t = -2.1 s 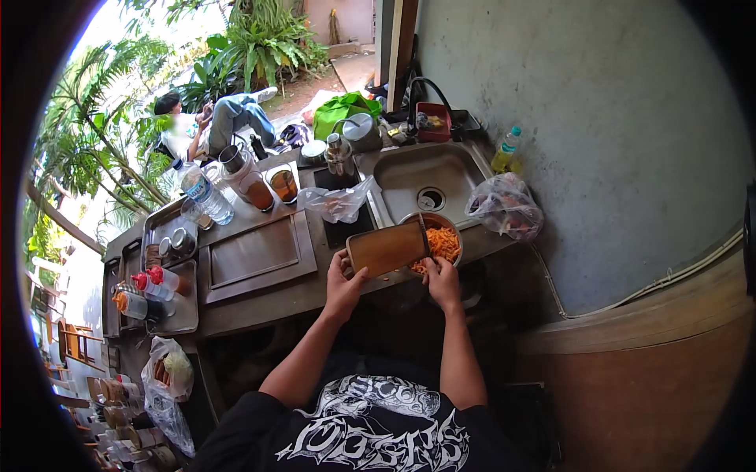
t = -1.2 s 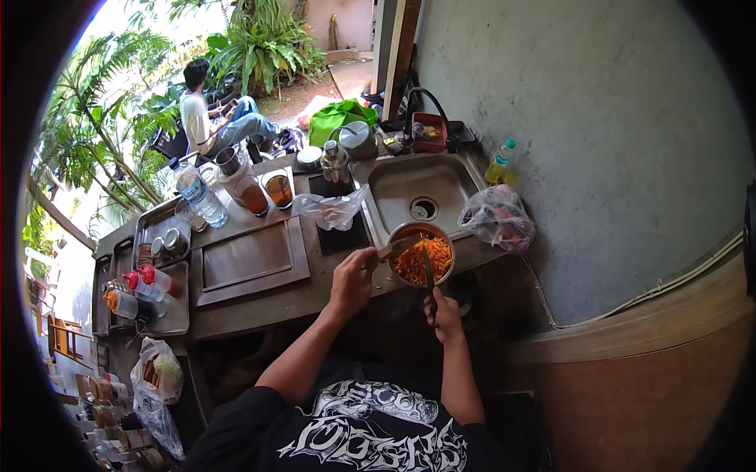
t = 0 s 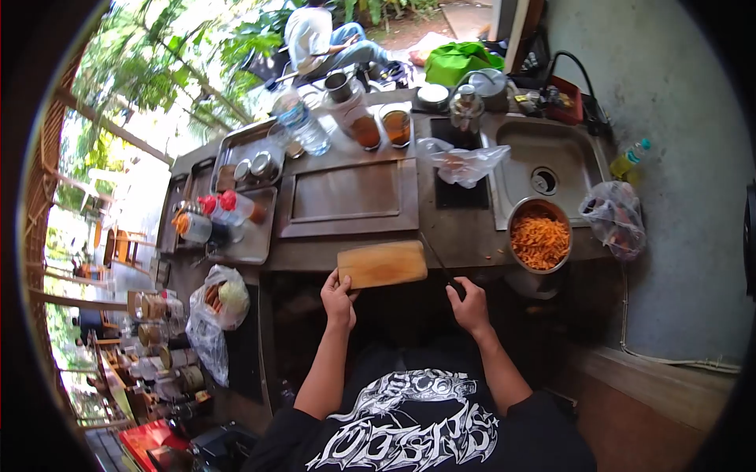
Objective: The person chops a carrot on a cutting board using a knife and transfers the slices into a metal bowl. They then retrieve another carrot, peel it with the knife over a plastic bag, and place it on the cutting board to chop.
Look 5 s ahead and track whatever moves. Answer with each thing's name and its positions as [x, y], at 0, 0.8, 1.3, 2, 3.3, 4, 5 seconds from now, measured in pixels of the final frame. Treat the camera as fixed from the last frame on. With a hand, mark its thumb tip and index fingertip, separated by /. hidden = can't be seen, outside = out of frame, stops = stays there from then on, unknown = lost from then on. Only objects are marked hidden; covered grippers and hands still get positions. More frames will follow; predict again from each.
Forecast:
wooden cutting board: [382, 264] [369, 252] stops
black-handled knife: [438, 262] [395, 266] [480, 266] [566, 299] [569, 303] [559, 283] [561, 287]
left hand: [347, 275]/[344, 264] [353, 272]/[325, 253] [436, 269]/[438, 259] [496, 256]/[500, 251] [487, 262]/[490, 259] [487, 266]/[487, 261] [524, 248]/[521, 240]
right hand: [450, 287]/[453, 282] [412, 285]/[417, 279] [481, 288]/[486, 283] [556, 308]/[554, 309] [554, 316]/[553, 316] [543, 298]/[544, 297] [547, 303]/[548, 301]

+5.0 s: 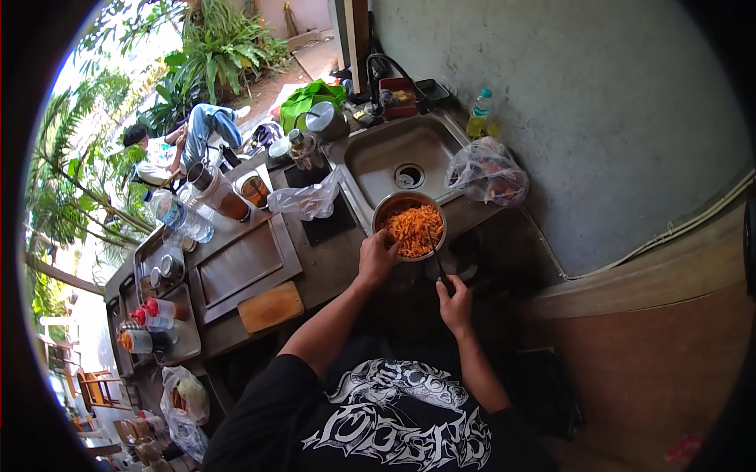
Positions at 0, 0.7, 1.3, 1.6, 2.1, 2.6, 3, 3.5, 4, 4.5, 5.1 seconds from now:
black-handled knife: [438, 261] [331, 280] [262, 305] [265, 310] [252, 313] stops
whole carrot: hidden hidden hidden hidden hidden hidden [190, 415] [191, 409] [184, 421] [198, 403] [207, 371]
left hand: [396, 244]/[391, 239] [298, 313]/[298, 310] [251, 347]/[242, 338] [262, 341]/[246, 329] [231, 355]/[227, 344] [185, 416]/[177, 411] [195, 422]/[194, 418] [198, 411]/[194, 409] [185, 429]/[184, 428] [201, 409]/[198, 396] [213, 379]/[206, 361]
right hand: [440, 281]/[442, 278] [340, 297]/[345, 293] [278, 315]/[274, 304] [280, 319]/[276, 309] [261, 332]/[258, 316] [197, 407]/[195, 400] [187, 414]/[181, 410] [196, 411]/[184, 405] [193, 417]/[180, 408] [184, 388]/[189, 390] [259, 319]/[263, 317]

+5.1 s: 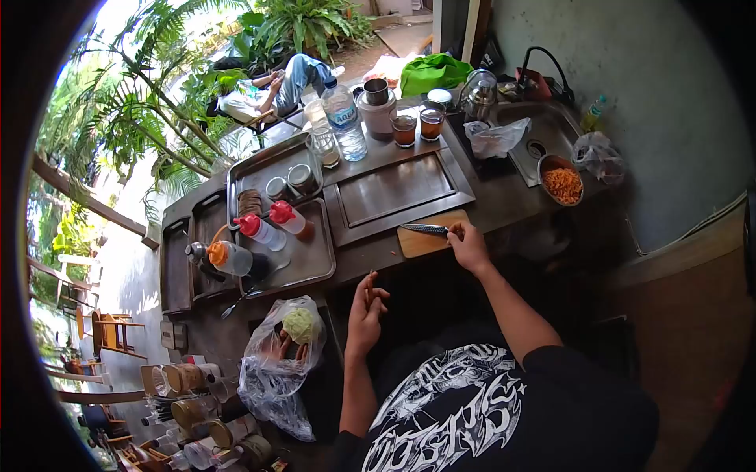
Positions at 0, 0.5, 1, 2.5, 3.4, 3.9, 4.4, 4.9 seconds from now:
black-handled knife: [430, 229] [426, 230] [448, 215] [572, 174] [509, 149] [520, 144] [520, 133] [478, 136]
whole carrot: [370, 287] [374, 267] [383, 250] [545, 165] [494, 160] [490, 155] [476, 131] [483, 141]
left hand: [379, 297]/[375, 273] [385, 264]/[386, 265] [395, 253]/[387, 252] [553, 176]/[549, 172] [498, 166]/[493, 160] [489, 159]/[476, 137] [487, 130]/[479, 126] [488, 141]/[487, 141]
right hand: [450, 230]/[451, 231] [449, 235]/[447, 222] [463, 224]/[466, 213] [580, 177]/[575, 180] [526, 142]/[524, 143] [534, 140]/[533, 142] [537, 130]/[538, 135] [501, 135]/[494, 134]

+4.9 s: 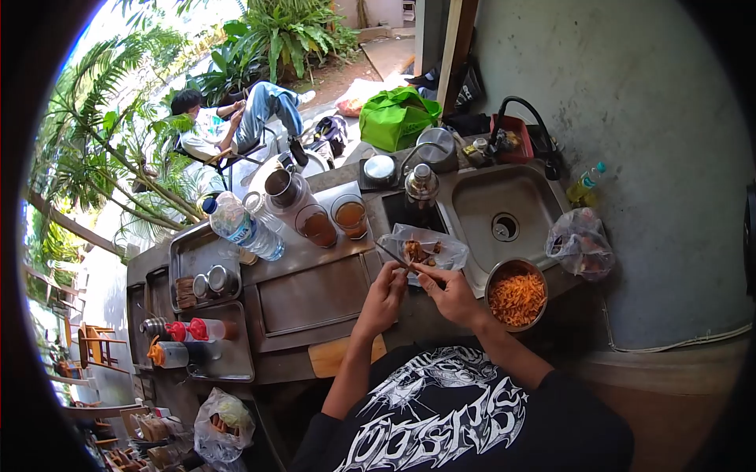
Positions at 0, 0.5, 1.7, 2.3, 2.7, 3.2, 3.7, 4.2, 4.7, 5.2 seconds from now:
black-handled knife: [398, 260] [400, 261] [412, 259] [410, 248] [410, 276] [410, 275] [408, 269] [403, 279] [397, 267] [398, 254]
whole carrot: [400, 271] [404, 276] [385, 268] [415, 277] [412, 276] [408, 277] [407, 277] [400, 279] [400, 276] [392, 280]
left hand: [405, 277]/[408, 271] [411, 280]/[411, 277] [374, 265]/[377, 258] [421, 288]/[419, 275] [413, 283]/[414, 270] [413, 286]/[415, 268] [411, 281]/[411, 270] [401, 284]/[401, 282] [404, 281]/[401, 275] [393, 275]/[398, 282]

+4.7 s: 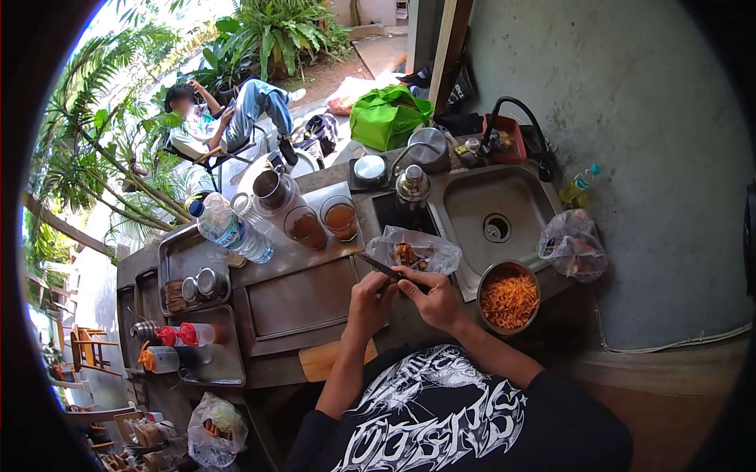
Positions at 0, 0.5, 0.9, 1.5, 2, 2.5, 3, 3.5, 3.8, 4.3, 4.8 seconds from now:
black-handled knife: [389, 271] [390, 259] [417, 250] [418, 255] [410, 253] [398, 270] [390, 274] [388, 273] [394, 266] [389, 262] [384, 257]
whole carrot: [391, 281] [383, 284] [365, 271] [393, 276] [403, 280] [401, 274] [398, 265] [395, 264] [400, 268] [396, 268] [393, 268]
left hand: [396, 286]/[393, 280] [384, 279]/[389, 287] [360, 269]/[375, 268] [388, 285]/[384, 277] [399, 294]/[405, 278] [393, 282]/[401, 268] [390, 279]/[399, 266] [386, 278]/[396, 266] [393, 279]/[401, 267] [389, 278]/[399, 271] [384, 278]/[388, 264]
right hand: [400, 285]/[395, 270] [398, 277]/[398, 264] [423, 260]/[426, 250] [429, 266]/[424, 257] [420, 273]/[419, 258] [415, 282]/[416, 261] [406, 288]/[406, 272] [402, 287]/[403, 271] [412, 280]/[411, 266] [403, 276]/[405, 264] [399, 269]/[400, 255]

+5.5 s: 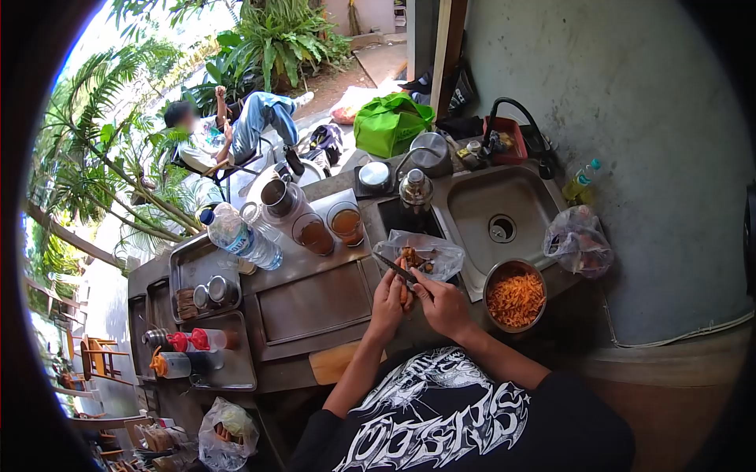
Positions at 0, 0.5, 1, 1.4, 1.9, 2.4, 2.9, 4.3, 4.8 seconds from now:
black-handled knife: [398, 269] [399, 267] [399, 267] [397, 274] [401, 263] [406, 254] [401, 261] [392, 273] [392, 271]
whole carrot: [404, 281] [404, 282] [407, 281] [407, 277] [406, 273] [408, 275] [388, 273] [400, 268] [400, 270]
right hand: [416, 286]/[414, 269] [416, 283]/[414, 266] [418, 284]/[418, 268] [418, 285]/[416, 270] [420, 281]/[418, 267] [422, 272]/[421, 259] [417, 277]/[417, 268] [411, 286]/[408, 270] [409, 288]/[409, 271]

